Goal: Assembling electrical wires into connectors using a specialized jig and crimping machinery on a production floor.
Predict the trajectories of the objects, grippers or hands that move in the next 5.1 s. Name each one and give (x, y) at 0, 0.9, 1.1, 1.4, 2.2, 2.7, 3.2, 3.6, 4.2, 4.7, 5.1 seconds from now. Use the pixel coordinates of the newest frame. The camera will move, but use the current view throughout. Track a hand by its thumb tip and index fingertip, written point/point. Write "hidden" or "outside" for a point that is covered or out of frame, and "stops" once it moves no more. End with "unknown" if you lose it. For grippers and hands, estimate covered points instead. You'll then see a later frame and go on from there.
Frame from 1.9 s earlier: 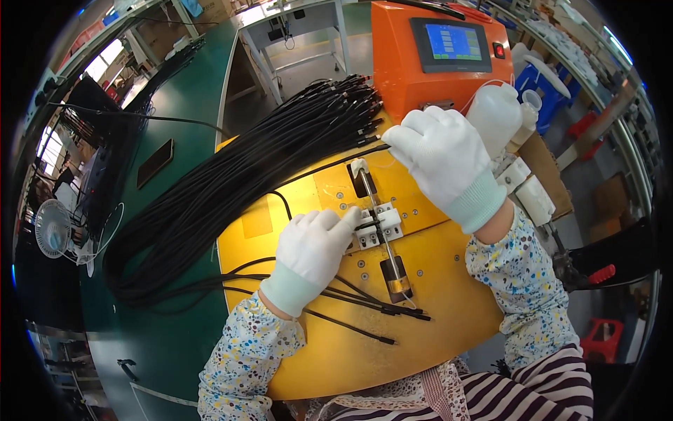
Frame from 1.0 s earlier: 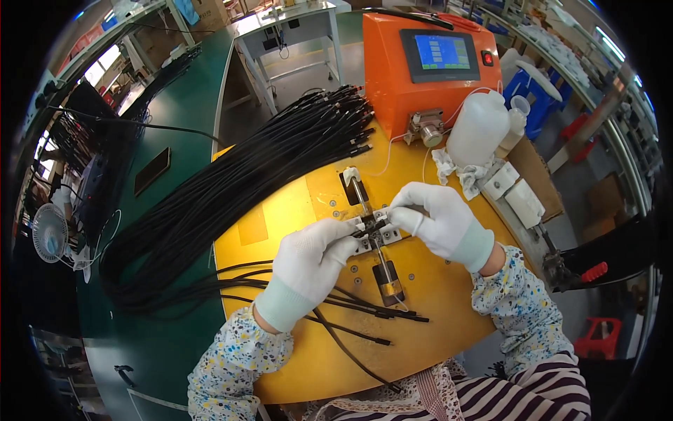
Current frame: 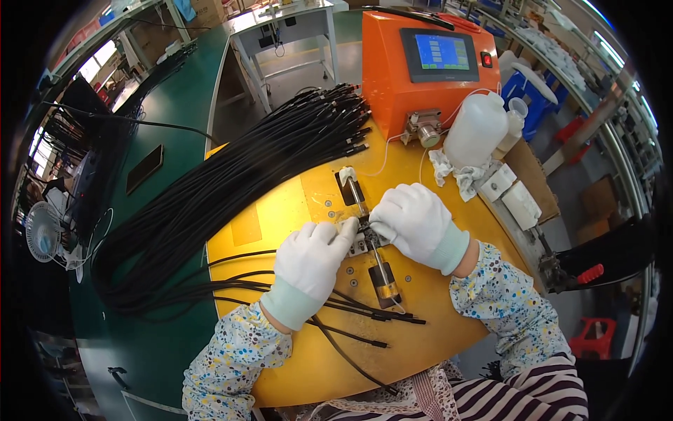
black cable with connector: (361, 224) (356, 229) (348, 232) (343, 235) (346, 343) stops
black cable with connector: hidden (320, 168) (347, 192) (356, 189) (367, 244) (368, 248) (362, 225) (362, 227) (354, 230) (343, 237) (343, 325)
black cable with connector: hidden hidden hidden hidden hidden hidden hidden hidden (318, 126) (364, 178) (351, 239)
left hand: (336, 248)/(351, 222) (336, 248)/(349, 219) (332, 243)/(342, 217) (334, 260)/(344, 235) (350, 248)/(350, 245) (356, 254)/(353, 247) (336, 244)/(349, 226) (337, 247)/(351, 220) (332, 247)/(345, 220) (340, 283)/(354, 264) (356, 257)/(357, 236)
right hand: (378, 225)/(382, 221) (382, 152)/(375, 146) (409, 177)/(401, 167) (412, 185)/(408, 176) (386, 238)/(384, 237) (384, 244)/(385, 240) (382, 225)/(381, 220) (328, 148)/(328, 136) (351, 132)/(341, 124) (419, 189)/(409, 175) (388, 232)/(375, 223)

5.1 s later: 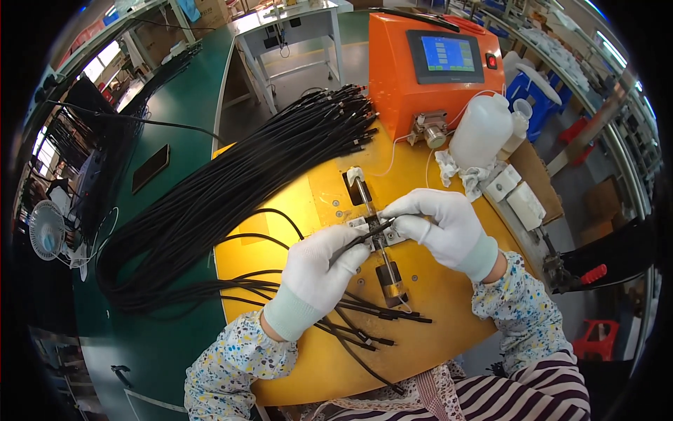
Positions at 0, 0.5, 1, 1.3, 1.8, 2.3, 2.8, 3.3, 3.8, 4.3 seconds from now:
black cable with connector: (361, 239) (371, 249) (370, 237) (371, 224) (376, 226) (369, 228) (361, 230) (362, 229) (381, 247) (380, 242)
left hand: (366, 256)/(366, 236) (372, 264)/(377, 246) (358, 248)/(364, 233) (350, 243)/(359, 221) (347, 248)/(361, 220) (345, 247)/(362, 219) (342, 237)/(343, 228) (346, 242)/(344, 235) (365, 260)/(367, 248) (364, 255)/(363, 246)
right hand: (397, 231)/(385, 223) (394, 246)/(386, 240) (392, 235)/(385, 230) (393, 224)/(390, 220) (343, 138)/(341, 128) (337, 110)/(333, 104) (351, 120)/(348, 114) (396, 164)/(390, 144) (391, 257)/(388, 244) (404, 241)/(399, 230)

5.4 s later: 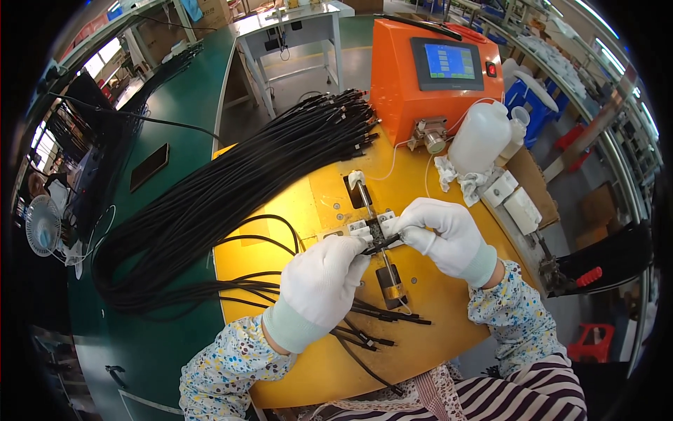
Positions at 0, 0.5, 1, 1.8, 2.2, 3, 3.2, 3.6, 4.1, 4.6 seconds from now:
black cable with connector: (380, 246) (390, 248) (388, 262) (364, 227) (345, 223) (345, 286) (345, 286) (378, 303) (383, 245) (388, 250)
black thread snips: (429, 27) (429, 27) (429, 27) (414, 19) (389, 168) (408, 224) (441, 186) (441, 158) (460, 195) (446, 200)
left hand: (361, 256)/(360, 245) (358, 265)/(368, 253) (370, 273)/(380, 280) (354, 241)/(369, 248) (340, 234)/(358, 241) (354, 249)/(364, 239) (359, 253)/(371, 241) (362, 293)/(374, 284) (351, 262)/(348, 255) (365, 274)/(370, 264)
right hand: (403, 235)/(398, 233) (414, 233)/(410, 227) (402, 254)/(398, 247) (441, 36)/(430, 23) (421, 179)/(417, 161) (400, 241)/(391, 218) (422, 211)/(416, 191) (431, 187)/(423, 182) (438, 219)/(424, 207) (419, 228)/(412, 223)

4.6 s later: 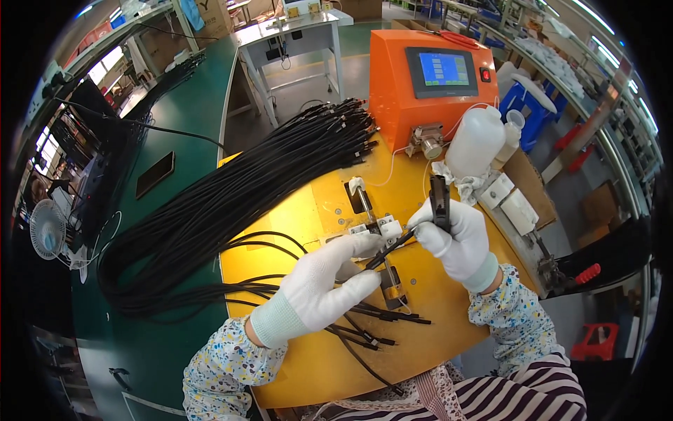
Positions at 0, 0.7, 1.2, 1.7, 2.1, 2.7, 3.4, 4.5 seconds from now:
black cable with connector: (386, 252) (358, 228) (340, 217) (339, 215) (338, 215) (323, 214) (328, 217) (322, 217)
black thread snips: (440, 203) (393, 201) (376, 235) (377, 231) (378, 233) (390, 224) (371, 236) (390, 219)
left hand: (365, 275)/(369, 266) (352, 249)/(363, 256) (334, 238)/(343, 237) (336, 241)/(345, 237) (334, 243)/(336, 240) (321, 239)/(328, 235) (324, 240)/(332, 241) (320, 237)/(324, 235)
right hand: (415, 231)/(409, 226) (407, 225)/(399, 230) (397, 248)/(399, 239) (397, 245)/(401, 236) (394, 248)/(397, 238) (397, 242)/(397, 235) (399, 254)/(392, 223) (404, 241)/(401, 218)

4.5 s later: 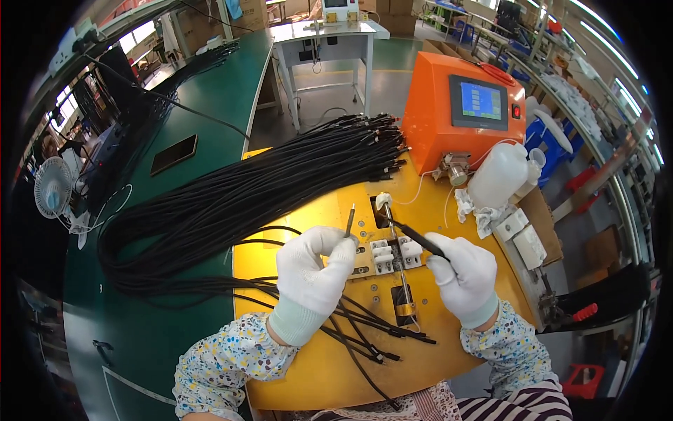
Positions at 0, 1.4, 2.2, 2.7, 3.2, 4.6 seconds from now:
black cable with connector: (349, 225) (352, 226) (381, 243) (389, 260) (394, 267) (390, 274)
black thread snips: (416, 238) (440, 158) (459, 61) stops
left hand: (344, 245)/(348, 244) (340, 244)/(356, 253) (376, 259)/(377, 268) (372, 276)/(379, 286) (373, 283)/(374, 278) (375, 276)/(383, 272)
right hand: (426, 261)/(427, 238) (462, 189)/(456, 158) (423, 184)/(411, 176) (412, 240)/(406, 245) (420, 249)/(423, 256) (399, 265)/(403, 275)

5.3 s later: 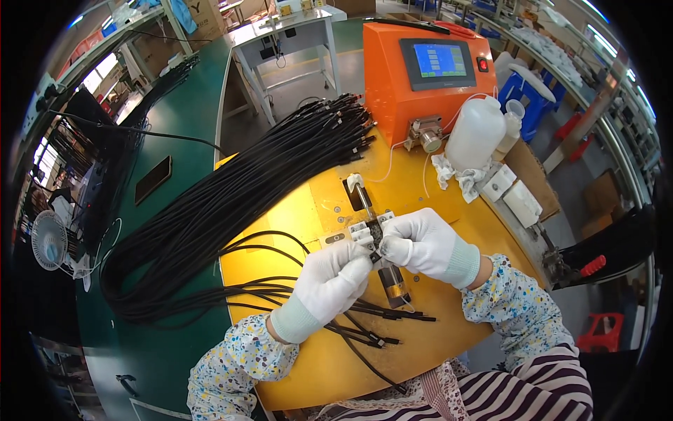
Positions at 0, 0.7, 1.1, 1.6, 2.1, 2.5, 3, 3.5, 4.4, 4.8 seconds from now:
black cable with connector: (374, 257) (361, 353) (345, 350) (372, 352) (368, 352) (367, 350) (346, 345) (360, 396) (333, 351) (333, 351)
black cable with connector: hidden hidden hidden hidden hidden hidden hidden hidden (322, 156) (377, 185)
toggle press with red handle: (534, 221) (534, 237) (463, 334) (439, 336) (435, 333) (436, 331) (441, 341) (440, 328) (533, 215) (538, 225)
left hand: (364, 260)/(370, 266) (352, 361)/(351, 354) (337, 359)/(331, 371) (366, 359)/(351, 371) (365, 357)/(350, 362) (364, 353)/(349, 359) (332, 349)/(338, 375) (353, 392)/(356, 388) (318, 164)/(313, 159) (343, 199)/(343, 194)
right hand: (378, 246)/(385, 258) (520, 244)/(540, 231) (448, 350)/(475, 312) (538, 303)/(552, 281) (517, 292)/(518, 287) (509, 294)/(514, 295) (458, 344)/(470, 320) (427, 355)/(440, 315) (523, 213)/(541, 187) (406, 187)/(396, 170)

